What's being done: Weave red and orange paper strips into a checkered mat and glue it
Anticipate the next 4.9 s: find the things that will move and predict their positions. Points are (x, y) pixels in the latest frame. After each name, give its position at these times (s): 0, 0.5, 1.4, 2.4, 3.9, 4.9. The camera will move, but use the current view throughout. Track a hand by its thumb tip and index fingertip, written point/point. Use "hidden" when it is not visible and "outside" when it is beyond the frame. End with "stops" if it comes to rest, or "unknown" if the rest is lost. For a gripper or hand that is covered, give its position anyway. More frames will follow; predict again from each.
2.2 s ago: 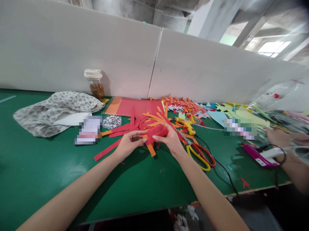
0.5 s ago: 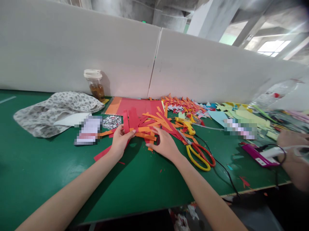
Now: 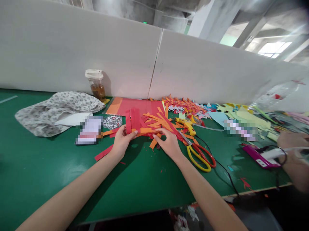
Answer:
bunch of red paper strips: (133, 121) (140, 126) (147, 133) (149, 132) (146, 133) (144, 136)
bunch of orange paper strips: (153, 134) (156, 129) (167, 133) (158, 140) (156, 137) (157, 134)
left hand: (138, 130)/(134, 127) (144, 136)/(136, 122) (147, 143)/(144, 126) (147, 144)/(142, 140) (147, 144)/(146, 133) (147, 144)/(146, 134)
right hand: (154, 135)/(155, 131) (164, 127)/(162, 125) (174, 124)/(169, 126) (164, 132)/(156, 126) (162, 128)/(156, 125) (165, 126)/(159, 125)

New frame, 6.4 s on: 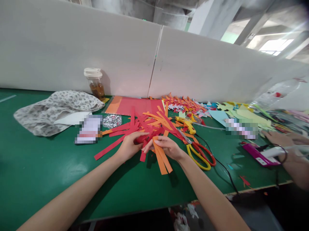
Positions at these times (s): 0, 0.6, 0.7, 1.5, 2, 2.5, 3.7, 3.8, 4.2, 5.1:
bunch of red paper strips: (147, 138) (146, 139) (147, 139) (145, 136) (145, 134) (146, 134) (144, 131) (145, 133) (147, 141) (150, 139)
bunch of orange paper strips: (162, 156) (160, 160) (160, 161) (155, 155) (159, 150) (156, 146) (164, 134) (165, 134) hidden hidden
left hand: (141, 145)/(149, 135) (142, 143)/(147, 132) (142, 143)/(147, 132) (143, 140)/(144, 130) (143, 138)/(143, 129) (144, 138)/(144, 129) (145, 135)/(138, 123) (146, 136)/(139, 124) (149, 143)/(148, 131) (151, 143)/(152, 139)
right hand: (155, 141)/(150, 151) (152, 146)/(145, 155) (152, 146)/(145, 155) (153, 140)/(144, 139) (154, 136)/(147, 139) (155, 132)/(146, 135) (171, 124)/(177, 119) (171, 124)/(178, 119) (156, 137)/(151, 130) (149, 138)/(147, 139)

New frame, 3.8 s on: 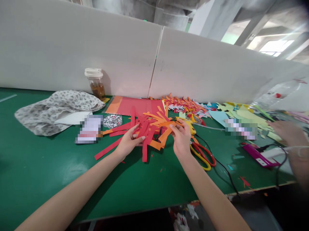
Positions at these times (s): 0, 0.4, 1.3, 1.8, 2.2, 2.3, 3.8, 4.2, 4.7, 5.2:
bunch of red paper strips: (145, 133) (147, 141) (151, 139) (148, 142) (150, 136) (150, 136) (151, 128) (152, 130) (152, 132) (150, 142)
orange paper strip: hidden (148, 128) (145, 133) (143, 134) (142, 131) (142, 131) (135, 126) (134, 127) (137, 122) (131, 128)
orange paper strip: hidden hidden hidden hidden hidden hidden (153, 137) (150, 141) (154, 132) (151, 131)
left hand: (146, 137)/(139, 124) (150, 143)/(148, 131) (151, 143)/(152, 140) (148, 135)/(150, 137) (149, 137)/(149, 141) (149, 138)/(148, 142) (146, 134)/(146, 130) (149, 138)/(148, 138) (145, 135)/(143, 130) (136, 125)/(144, 127)
right hand: (172, 124)/(178, 119) (156, 137)/(152, 130) (149, 138)/(148, 139) (152, 141)/(151, 138) (152, 135)/(158, 126) (152, 135)/(158, 124) (149, 140)/(152, 141) (150, 138)/(149, 138) (154, 134)/(153, 132) (156, 137)/(150, 136)

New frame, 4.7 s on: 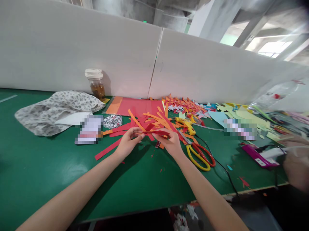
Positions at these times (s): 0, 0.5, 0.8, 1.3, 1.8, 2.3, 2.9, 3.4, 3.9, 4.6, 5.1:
bunch of red paper strips: (152, 133) (150, 142) (150, 142) (153, 140) (146, 144) (145, 145) (147, 148) (147, 147) (148, 148) stops
orange paper strip: (137, 123) (131, 128) (130, 129) (130, 130) (127, 133) (126, 136) (127, 135) (129, 136) (129, 136) stops
orange paper strip: (154, 133) (151, 131) (151, 131) (155, 128) (151, 133) (149, 133) (146, 134) hidden hidden hidden hidden
left hand: (145, 135)/(143, 130) (136, 126)/(144, 127) (134, 124)/(144, 126) (128, 121)/(144, 127) (143, 135)/(144, 130) (146, 138)/(145, 132) (143, 133)/(143, 132) (144, 136)/(145, 133) unknown
right hand: (154, 135)/(153, 133) (156, 137)/(149, 136) (157, 137)/(150, 136) (159, 135)/(153, 134) (155, 139)/(148, 138) (156, 141)/(147, 137) (146, 143)/(145, 138) (143, 149)/(146, 138) (142, 147)/(147, 139) (149, 138)/(147, 140) (150, 137)/(148, 135)

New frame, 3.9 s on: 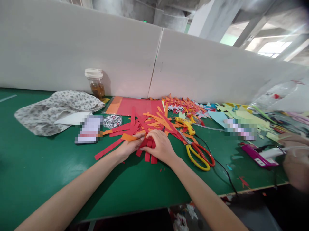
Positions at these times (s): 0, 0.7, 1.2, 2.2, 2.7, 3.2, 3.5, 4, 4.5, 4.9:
bunch of red paper strips: (148, 148) (150, 149) (149, 149) (140, 141) (139, 141) (140, 140) (142, 142) (144, 144) stops
orange paper strip: (129, 136) (130, 137) (130, 138) (120, 133) (123, 133) (122, 133) (124, 134) stops
right hand: (142, 147)/(147, 139) (148, 138)/(147, 140) (150, 137)/(147, 134) (151, 140)/(144, 138) (149, 141)/(152, 143) (151, 138)/(150, 138) (151, 136)/(152, 131) (151, 134)/(155, 129) (152, 134)/(156, 129) (150, 137)/(155, 129)

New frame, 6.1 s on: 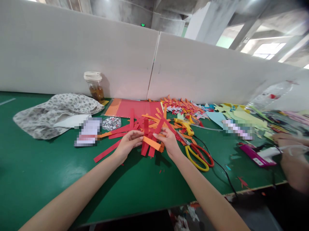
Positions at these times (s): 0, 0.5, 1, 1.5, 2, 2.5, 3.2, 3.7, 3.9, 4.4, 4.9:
bunch of red paper strips: (149, 138) (148, 142) (147, 145) (146, 146) (146, 144) (146, 145) (146, 143) stops
left hand: (144, 137)/(142, 134) (148, 141)/(141, 134) (150, 145)/(145, 135) (149, 145)/(144, 135) (147, 141)/(142, 132) (145, 137)/(142, 133) (148, 142)/(144, 131) (148, 144)/(146, 128) (149, 145)/(149, 132) (147, 142)/(144, 132) (145, 137)/(144, 132)
right hand: (153, 134)/(159, 130) (152, 135)/(157, 130) (150, 139)/(154, 135) (156, 131)/(152, 135) (150, 141)/(152, 130) (150, 142)/(151, 131) (150, 139)/(153, 129) (153, 134)/(153, 134) (153, 133)/(154, 134) (153, 136)/(154, 130) (153, 135)/(157, 128)

